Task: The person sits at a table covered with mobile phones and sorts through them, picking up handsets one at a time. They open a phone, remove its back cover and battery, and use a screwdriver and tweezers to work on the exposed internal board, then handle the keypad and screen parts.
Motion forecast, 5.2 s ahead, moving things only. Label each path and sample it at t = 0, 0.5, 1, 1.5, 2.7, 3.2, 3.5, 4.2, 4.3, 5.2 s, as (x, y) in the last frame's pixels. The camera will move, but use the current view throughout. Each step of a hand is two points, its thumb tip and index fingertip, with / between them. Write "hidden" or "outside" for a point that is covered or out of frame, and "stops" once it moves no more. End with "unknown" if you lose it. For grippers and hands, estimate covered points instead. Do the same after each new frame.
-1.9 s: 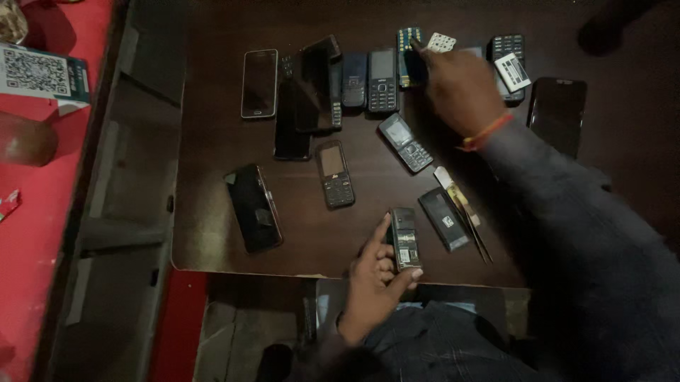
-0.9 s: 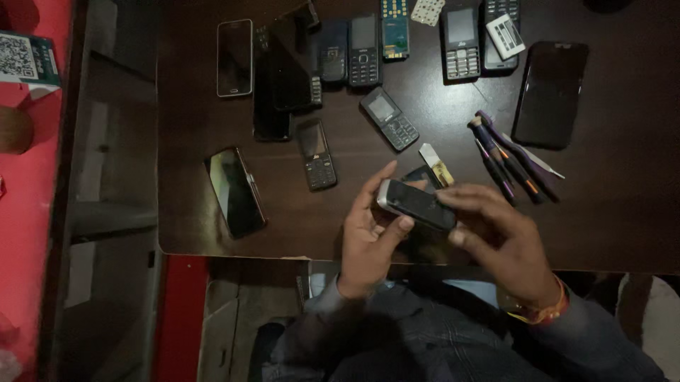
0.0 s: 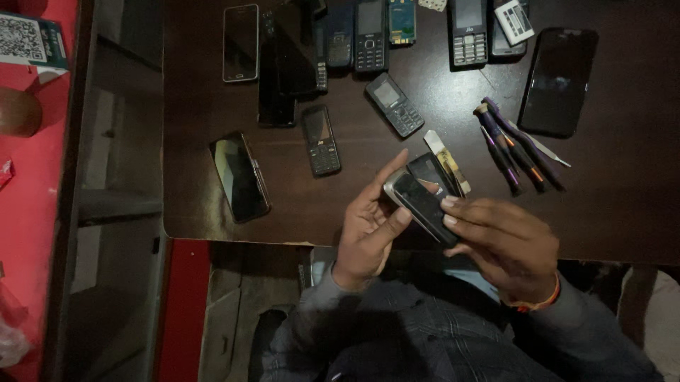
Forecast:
black keypad phone with silver rim: (421, 208) (415, 215) (415, 219) (422, 226) (422, 248) (426, 253) (428, 252) (428, 218) (426, 199) (425, 44)
rounded black back cover: (424, 206) (471, 202) (418, 219) (424, 224) (425, 245) (429, 249) (431, 249) hidden hidden hidden
left hand: (411, 210)/(405, 155) (398, 218)/(399, 162) (405, 225)/(404, 171) (414, 231)/(413, 181) (412, 257)/(420, 191) (417, 267)/(422, 207) (417, 266)/(428, 198) (428, 223)/(412, 168) (426, 215)/(402, 163) (358, 201)/(355, 191)
right hand: (449, 249)/(449, 223) (487, 208)/(497, 189) (430, 264)/(440, 240) (434, 277)/(431, 247) (434, 296)/(433, 271) (433, 293)/(434, 269) (441, 303)/(437, 273) (435, 255)/(438, 210) (442, 221)/(443, 188) (434, 60)/(441, 39)

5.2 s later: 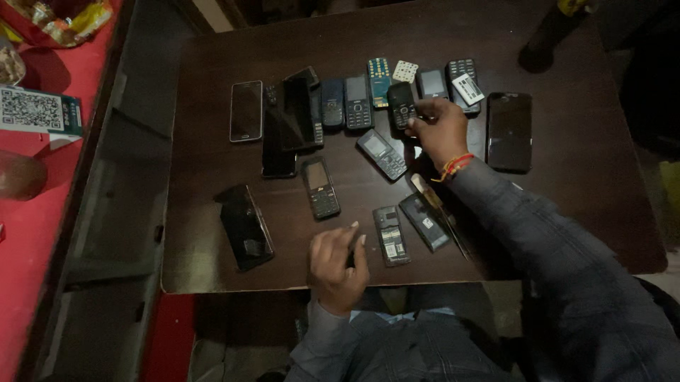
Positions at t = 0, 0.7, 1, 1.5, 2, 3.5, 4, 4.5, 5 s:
black keypad phone housing with white label: (357, 103) (357, 103) (357, 103) (357, 103) (357, 103) (365, 94) (365, 101) (369, 94) (381, 108)
left hand: (360, 237)/(357, 227) (359, 238)/(357, 228) (362, 239)/(359, 229) (365, 238)/(363, 229) (379, 237)/(372, 214) (361, 97)/(364, 64) (376, 105)/(363, 70) (367, 92)/(362, 76) (368, 97)/(369, 91)
right hand: (410, 119)/(414, 103) (409, 130)/(407, 108) (455, 205)/(453, 183) (489, 229)/(496, 217) (485, 229)/(490, 218) stops

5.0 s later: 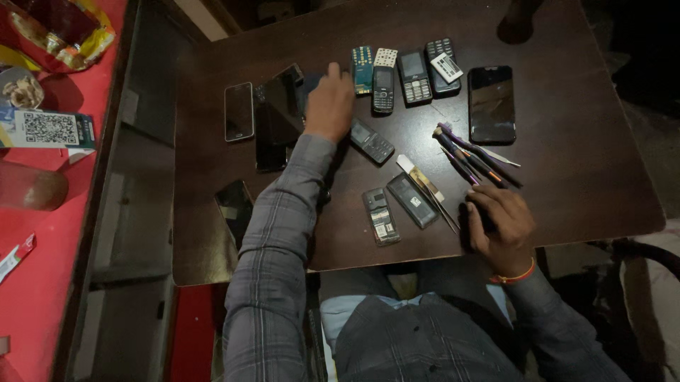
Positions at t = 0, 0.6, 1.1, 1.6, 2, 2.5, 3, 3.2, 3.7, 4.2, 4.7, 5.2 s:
black keypad phone housing with white label: (360, 94) (377, 109) (437, 155) (443, 171) (451, 203) (446, 201) (417, 211) (399, 210) (378, 249) (361, 271) (351, 271) (359, 285)
bare phone body with white label: hidden (370, 101) (418, 151) (385, 163) (342, 122) (343, 118) (343, 118) (343, 118) (343, 118) (343, 118) (343, 118) (335, 98)
folded beige paper scrap: hidden hidden (419, 162) (437, 177) (448, 198) (449, 209) (427, 230) (452, 240) (479, 84) (454, 59) (456, 53) (456, 53)
left hand: (348, 85)/(347, 79) (367, 111)/(376, 88) (407, 170)/(415, 141) (377, 163)/(362, 137) (340, 115)/(336, 101) (350, 151)/(328, 126) (410, 209)/(414, 209) (387, 203)/(395, 199) (368, 233)/(383, 226) (358, 257)/(369, 246) (351, 260)/(362, 249) (356, 273)/(365, 259)
right hand: (472, 203)/(472, 192) (428, 183)/(427, 163) (429, 168)/(427, 145) (450, 177)/(433, 157) (450, 208)/(453, 167) (452, 209)/(453, 197) (434, 232)/(433, 221) (462, 231)/(459, 230) (484, 82)/(485, 70) (460, 33)/(448, 26) (388, 126)/(373, 101) (335, 117)/(335, 109)

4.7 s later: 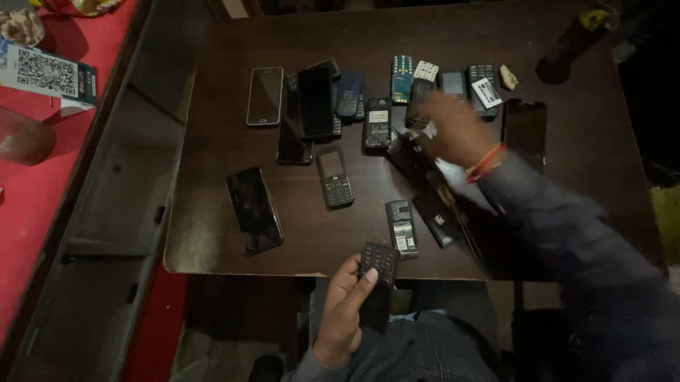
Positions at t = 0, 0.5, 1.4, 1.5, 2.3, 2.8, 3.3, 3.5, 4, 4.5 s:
black keypad phone housing with white label: (375, 282) (380, 297) (378, 296) (377, 296) (374, 298) (376, 300) (376, 293) (375, 289) (373, 282) (361, 269)
bare phone body with white label: (377, 123) (375, 101) (379, 97) stops
grey-blue keypad phone: (405, 155) (397, 153) (386, 150) (385, 152) (406, 145) (362, 148) stops
left hand: (373, 271)/(384, 261) (375, 285)/(384, 271) (386, 295)/(385, 269) (393, 308)/(389, 268) (370, 293)/(393, 259) (379, 301)/(388, 259) (365, 284)/(391, 271) (358, 279)/(385, 275) (362, 275)/(377, 265) (369, 279)/(363, 249)
right hand: (422, 140)/(414, 112) (374, 121)/(375, 112) (390, 166)/(401, 139) (388, 166)/(401, 136) (427, 138)/(410, 135) (360, 164)/(371, 138) (430, 243)/(437, 210) (428, 276)/(431, 260) (423, 256)/(425, 243) (445, 235)/(450, 213)

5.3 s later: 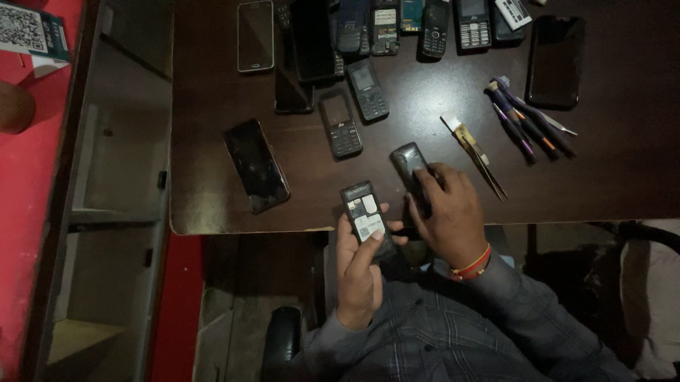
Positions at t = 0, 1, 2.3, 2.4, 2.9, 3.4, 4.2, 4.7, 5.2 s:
small dark keypad phone: (416, 177) (418, 172) (419, 223) (419, 229) (419, 200) (406, 90) (395, 88) stops
black back cover with small sticker: (414, 174) (417, 170) (419, 220) (419, 225) hidden hidden hidden hidden hidden
black keypad phone housing with white label: (368, 221) (364, 211) (359, 223) (364, 226) (351, 219) (366, 223) (411, 227) (427, 236) (440, 266)
left hand: (376, 231)/(370, 202) (373, 221)/(367, 195) (390, 234)/(366, 205) (390, 235)/(370, 211) (372, 224)/(362, 210) (379, 230)/(372, 205) (388, 232)/(409, 198) (401, 242)/(424, 207) (409, 274)/(434, 231)
right hand: (411, 199)/(420, 169) (426, 198)/(422, 174) (444, 232)/(436, 209) (444, 243)/(439, 216) (450, 206)/(442, 191) (422, 114)/(428, 88) (435, 218)/(426, 182) (456, 218)/(454, 193) (478, 250)/(480, 222)

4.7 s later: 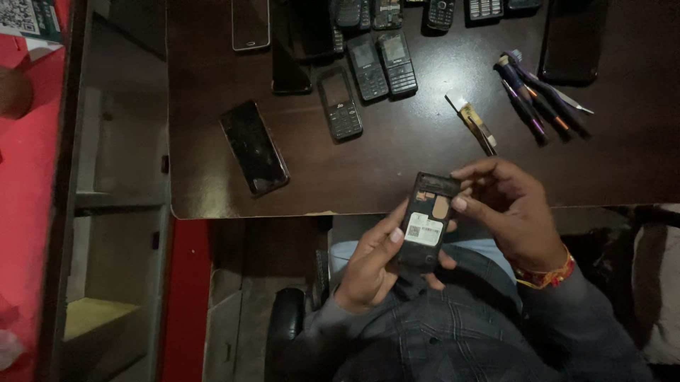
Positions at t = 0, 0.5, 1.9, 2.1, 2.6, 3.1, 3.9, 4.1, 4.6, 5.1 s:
black keypad phone housing with white label: (427, 222) (439, 253) (440, 227) (438, 225) (390, 200) (385, 193) (398, 186) (406, 175) (420, 183) (425, 195)
metal tweezers: (480, 135) (480, 135) (480, 135) (480, 135) (508, 147) (540, 113) (559, 105) stops
flat pry blade with yellow wrap: (472, 121) (472, 121) (472, 121) (472, 121) (472, 121) (472, 121) (459, 119) (480, 146) (459, 188) hidden
left hand: (400, 228)/(425, 192) (406, 261)/(435, 217) (417, 282)/(432, 205) (421, 265)/(426, 208) (380, 208)/(378, 203) (372, 199)/(373, 193) (387, 187)/(387, 186) (385, 171)/(391, 164) (401, 177)/(404, 172) (410, 190)/(407, 181)
right hand: (458, 203)/(457, 177) (479, 237)/(482, 207) (487, 209)/(486, 197) (482, 219)/(489, 204) (495, 166)/(507, 153) (510, 138)/(519, 131) (466, 121)/(476, 109) (478, 157)/(478, 141) (460, 191)/(461, 176) (461, 200)/(463, 189)

